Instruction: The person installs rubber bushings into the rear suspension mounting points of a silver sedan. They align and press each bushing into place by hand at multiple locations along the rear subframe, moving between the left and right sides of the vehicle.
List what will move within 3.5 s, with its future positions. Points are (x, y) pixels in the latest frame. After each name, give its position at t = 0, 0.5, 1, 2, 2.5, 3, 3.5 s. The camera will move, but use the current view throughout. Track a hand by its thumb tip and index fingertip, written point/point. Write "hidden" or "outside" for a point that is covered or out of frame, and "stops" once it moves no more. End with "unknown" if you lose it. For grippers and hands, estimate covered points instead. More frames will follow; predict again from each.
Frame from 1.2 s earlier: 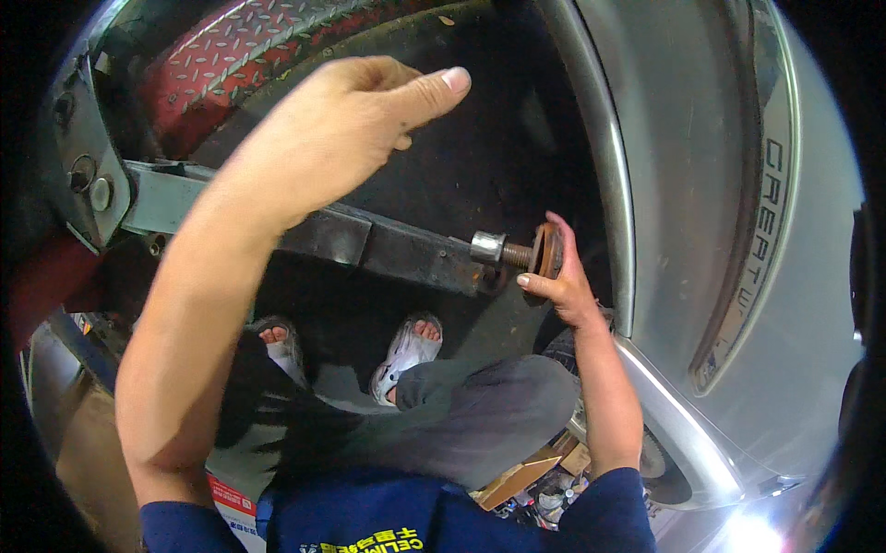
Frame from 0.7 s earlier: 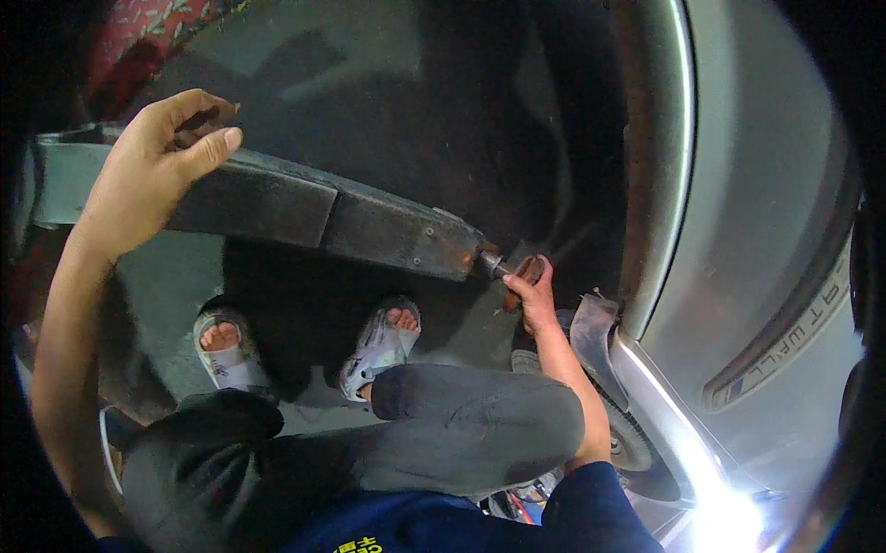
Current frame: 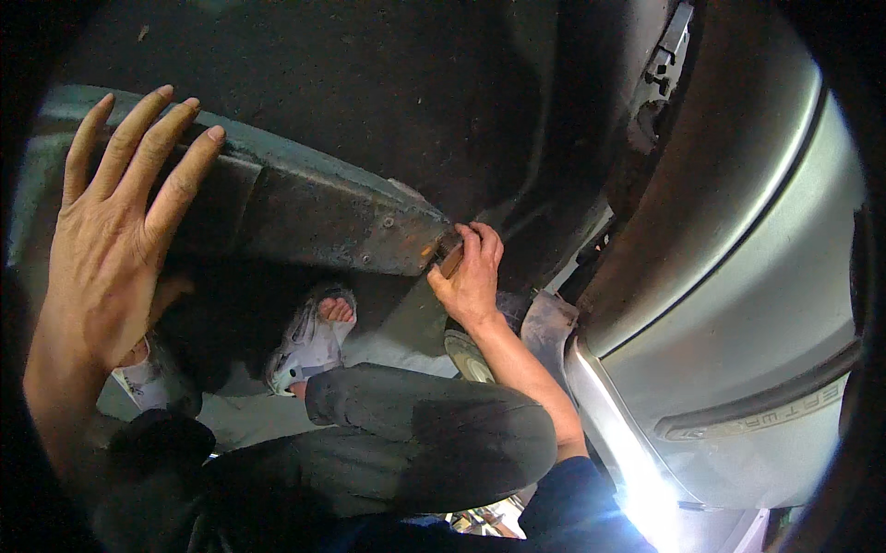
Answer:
round rubber lift pad with threaded steel stem: (451, 254) (470, 219) (472, 202) (542, 211) (582, 144) (590, 134) (587, 117)
gray telescopic steel car lift arm: (270, 207) (300, 155) (316, 137) (282, 146) (298, 63) (323, 42) outside
left hand: (149, 258)/(200, 131) (142, 191)/(217, 70) (152, 184)/(189, 83) (165, 142)/(222, 39) unknown
right hand: (435, 269)/(461, 226) (461, 233)/(478, 201) (459, 229)/(475, 197) (524, 224)/(555, 213) (564, 144)/(592, 165) (569, 136)/(575, 167) (449, 162)/(469, 155)

